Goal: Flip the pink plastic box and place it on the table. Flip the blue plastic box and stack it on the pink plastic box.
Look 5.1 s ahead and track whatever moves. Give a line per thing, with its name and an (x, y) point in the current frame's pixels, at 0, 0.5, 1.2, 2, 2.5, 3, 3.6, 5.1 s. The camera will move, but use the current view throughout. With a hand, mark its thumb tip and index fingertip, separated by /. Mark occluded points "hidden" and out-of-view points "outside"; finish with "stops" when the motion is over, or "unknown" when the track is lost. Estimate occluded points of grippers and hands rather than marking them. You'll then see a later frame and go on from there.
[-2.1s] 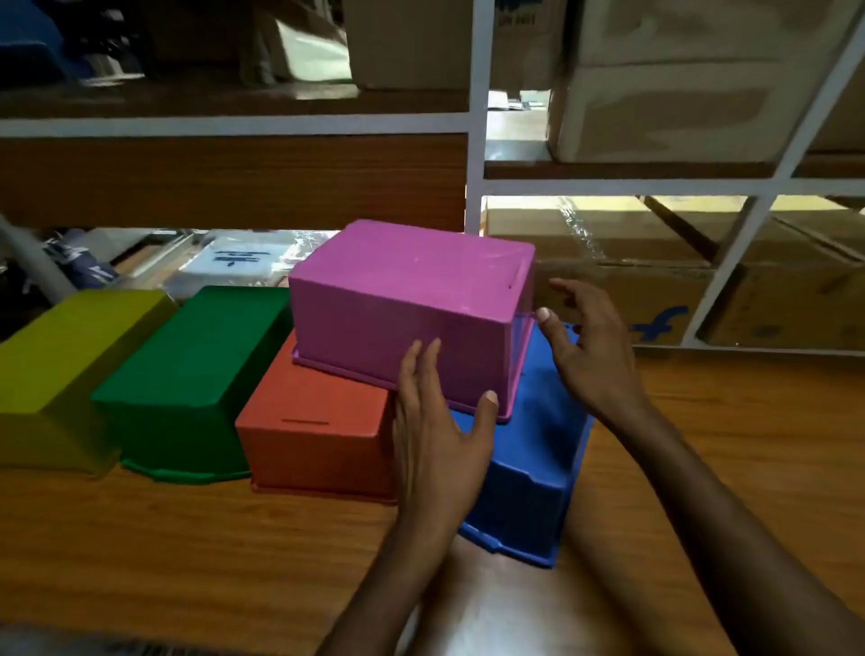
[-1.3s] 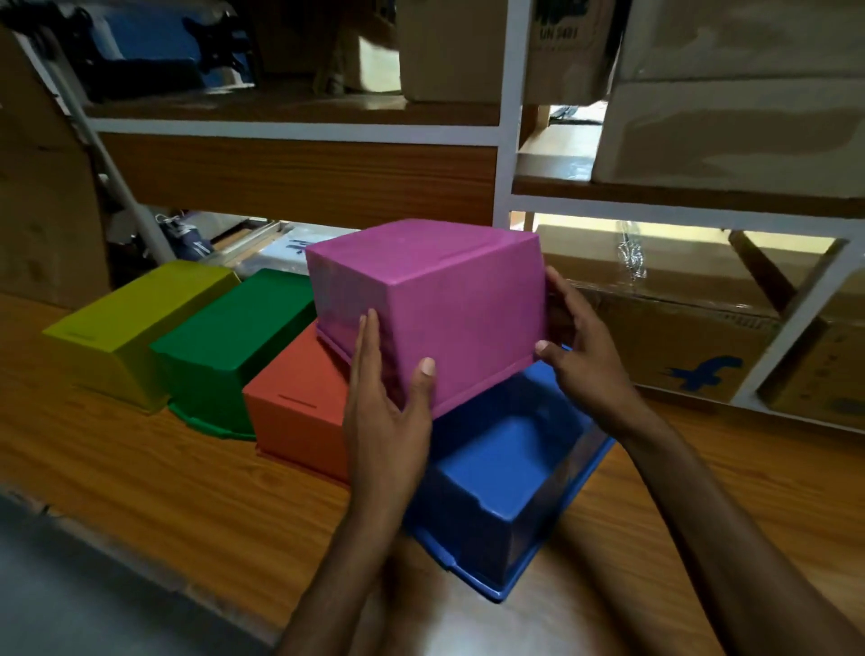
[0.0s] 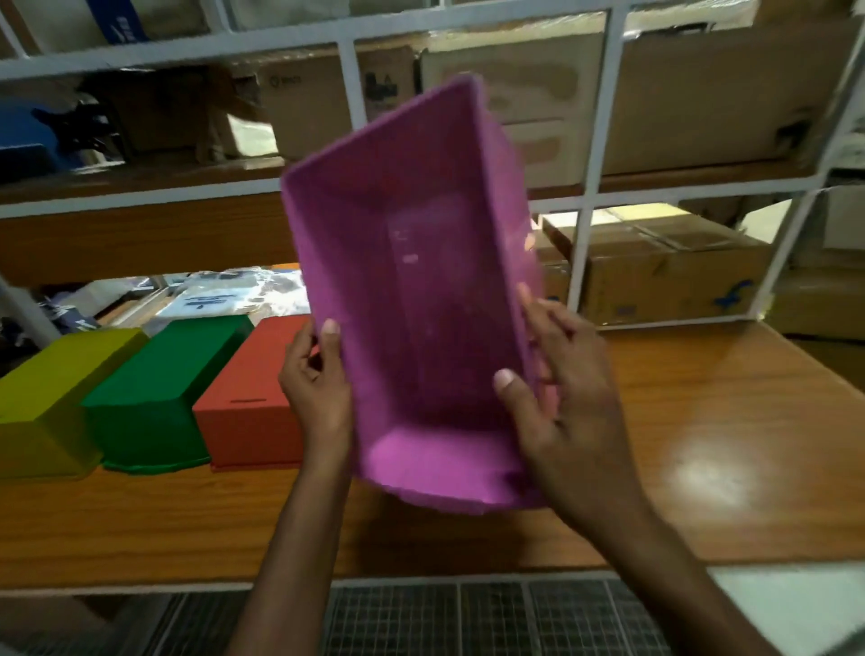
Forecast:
pink plastic box: (422, 298) (652, 440) (786, 523) (791, 386) (749, 369) (738, 365) (748, 357) (738, 354)
left hand: (330, 329)/(344, 326) (564, 448)/(567, 414) (735, 530)/(704, 474) (771, 374)/(777, 365) (738, 350)/(732, 346) (729, 342)/(712, 339) (752, 343)/(737, 339) outside
right hand: (509, 376)/(528, 289) (780, 414)/(751, 379) outside outside outside/(839, 340) outside/(848, 335) outside outside

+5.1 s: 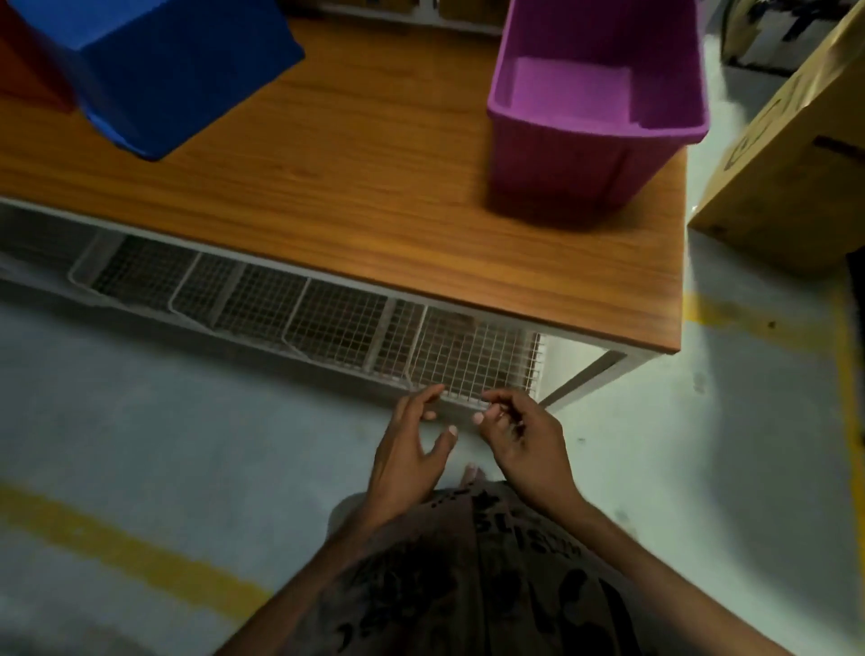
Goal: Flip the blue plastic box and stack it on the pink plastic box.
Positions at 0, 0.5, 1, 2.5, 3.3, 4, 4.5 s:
blue plastic box: (162, 61) (162, 61) (162, 61) (162, 61) (165, 44) (124, 25) outside
left hand: (453, 426)/(445, 385) (293, 459)/(282, 428) outside outside (8, 62)/(18, 14) outside outside
right hand: (478, 412)/(481, 400) (314, 437)/(318, 425) outside/(9, 421) outside (104, 138)/(137, 115) (79, 75)/(58, 63) outside

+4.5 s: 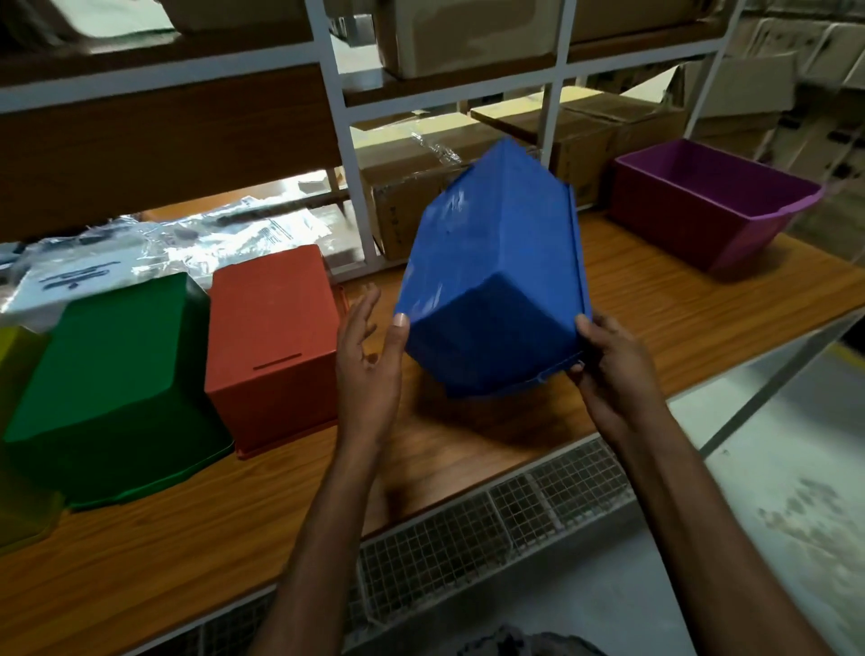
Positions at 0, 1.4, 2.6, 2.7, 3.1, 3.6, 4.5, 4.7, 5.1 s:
blue plastic box: (496, 271) (495, 339) (604, 373) (652, 400) (768, 592) outside outside outside outside
left hand: (400, 311)/(388, 284) (424, 360)/(418, 343) (487, 406)/(485, 375) (513, 428)/(512, 393) (666, 535)/(664, 514) outside outside outside outside
right hand: (573, 322)/(565, 305) (494, 400)/(490, 372) (689, 477)/(721, 416) (724, 522)/(763, 457) outside outside outside outside outside

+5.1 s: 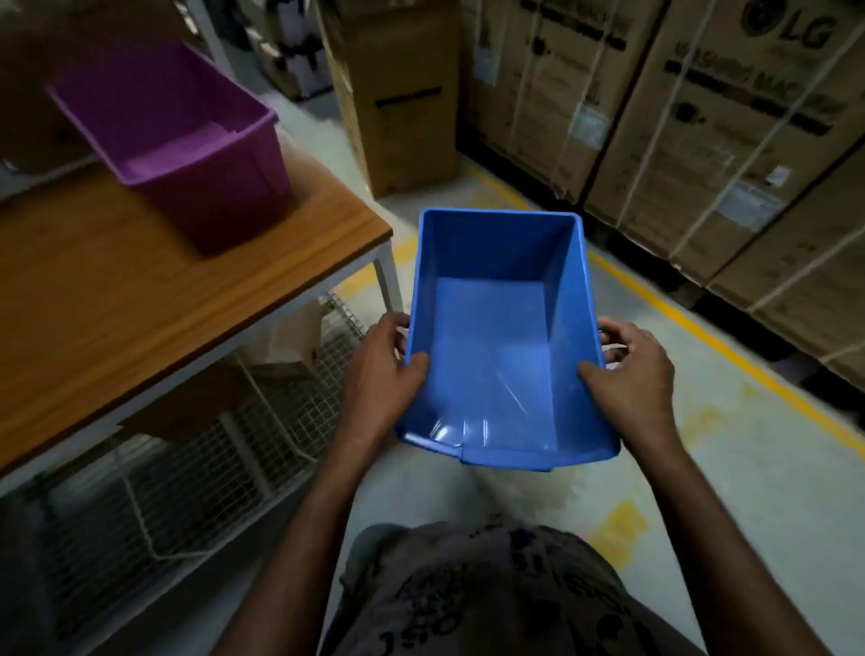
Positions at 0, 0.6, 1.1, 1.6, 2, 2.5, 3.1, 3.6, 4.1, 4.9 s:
blue plastic box: (504, 338) (372, 158) (199, 34) outside outside outside outside (129, 22) (162, 85) (162, 91)
left hand: (422, 354)/(417, 328) (245, 159)/(235, 141) (30, 33)/(13, 11) outside/(12, 14) outside outside outside outside (53, 87)/(46, 79) (110, 148)/(84, 122)
right hand: (586, 372)/(587, 327) (479, 147)/(456, 93) (312, 26)/outside outside outside outside outside outside (216, 41)/(212, 43) (284, 116)/(278, 99)

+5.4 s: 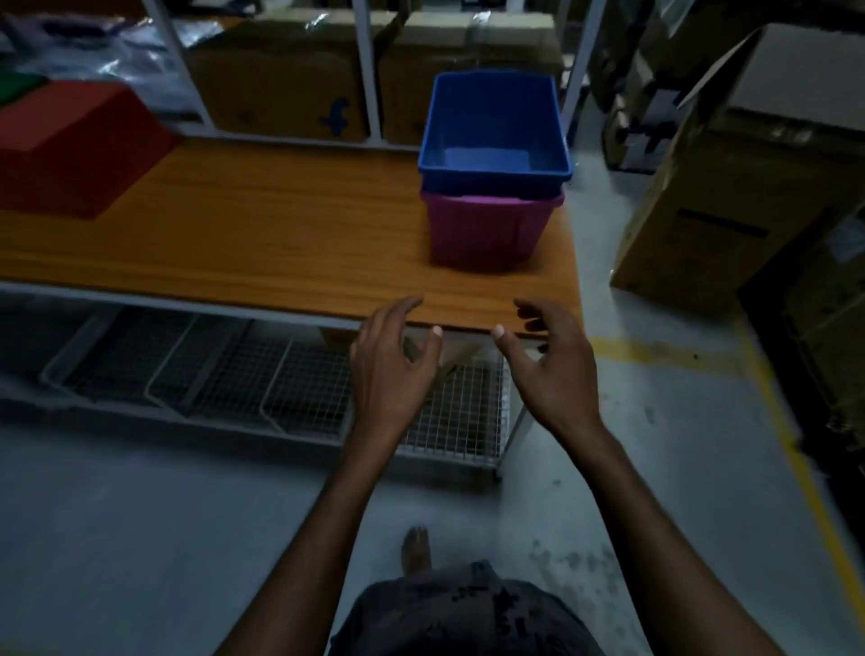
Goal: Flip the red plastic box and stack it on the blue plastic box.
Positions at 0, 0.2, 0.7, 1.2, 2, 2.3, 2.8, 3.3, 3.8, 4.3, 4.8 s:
red plastic box: (81, 146) (81, 146) (81, 146) (81, 146) (81, 146) (81, 146) (81, 146) (50, 87) (84, 102) (70, 125) (89, 154)
left hand: (436, 330)/(423, 298) (402, 402)/(377, 360) (173, 471)/(118, 420) outside outside outside outside outside outside outside outside
right hand: (500, 326)/(517, 301) (454, 396)/(472, 349) (245, 469)/(249, 388) outside/(4, 411) outside outside (19, 207)/(49, 167) outside (1, 60)/(6, 31) outside outside

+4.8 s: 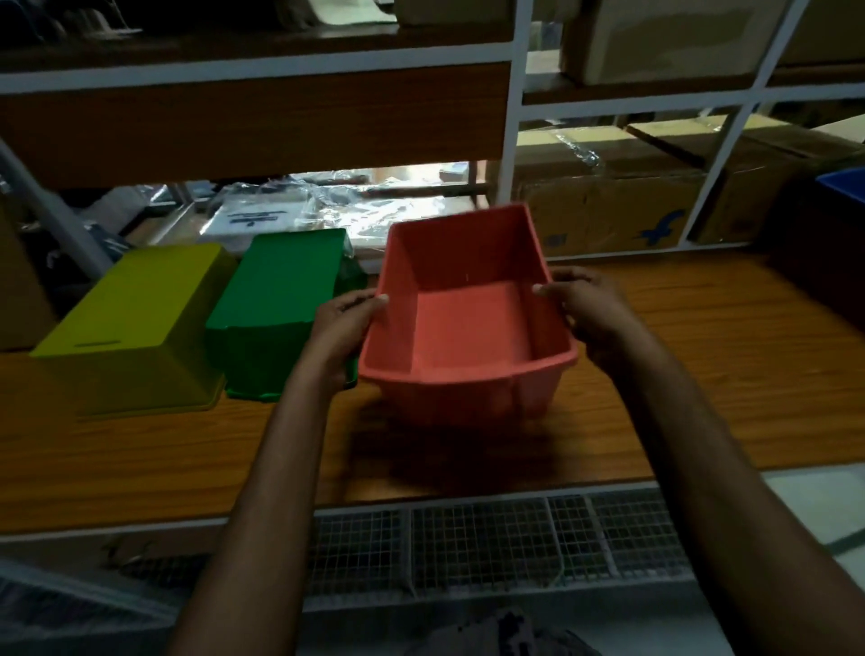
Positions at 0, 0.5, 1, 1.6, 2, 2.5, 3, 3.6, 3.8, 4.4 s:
red plastic box: (466, 314) (468, 339) (526, 347) outside outside outside outside outside outside outside
left hand: (385, 301)/(388, 293) (391, 314)/(399, 300) (441, 399)/(423, 358) (732, 540)/(731, 470) outside outside outside outside outside outside
right hand: (535, 294)/(530, 279) (551, 351)/(537, 320) (623, 455)/(643, 385) outside outside outside outside outside outside outside

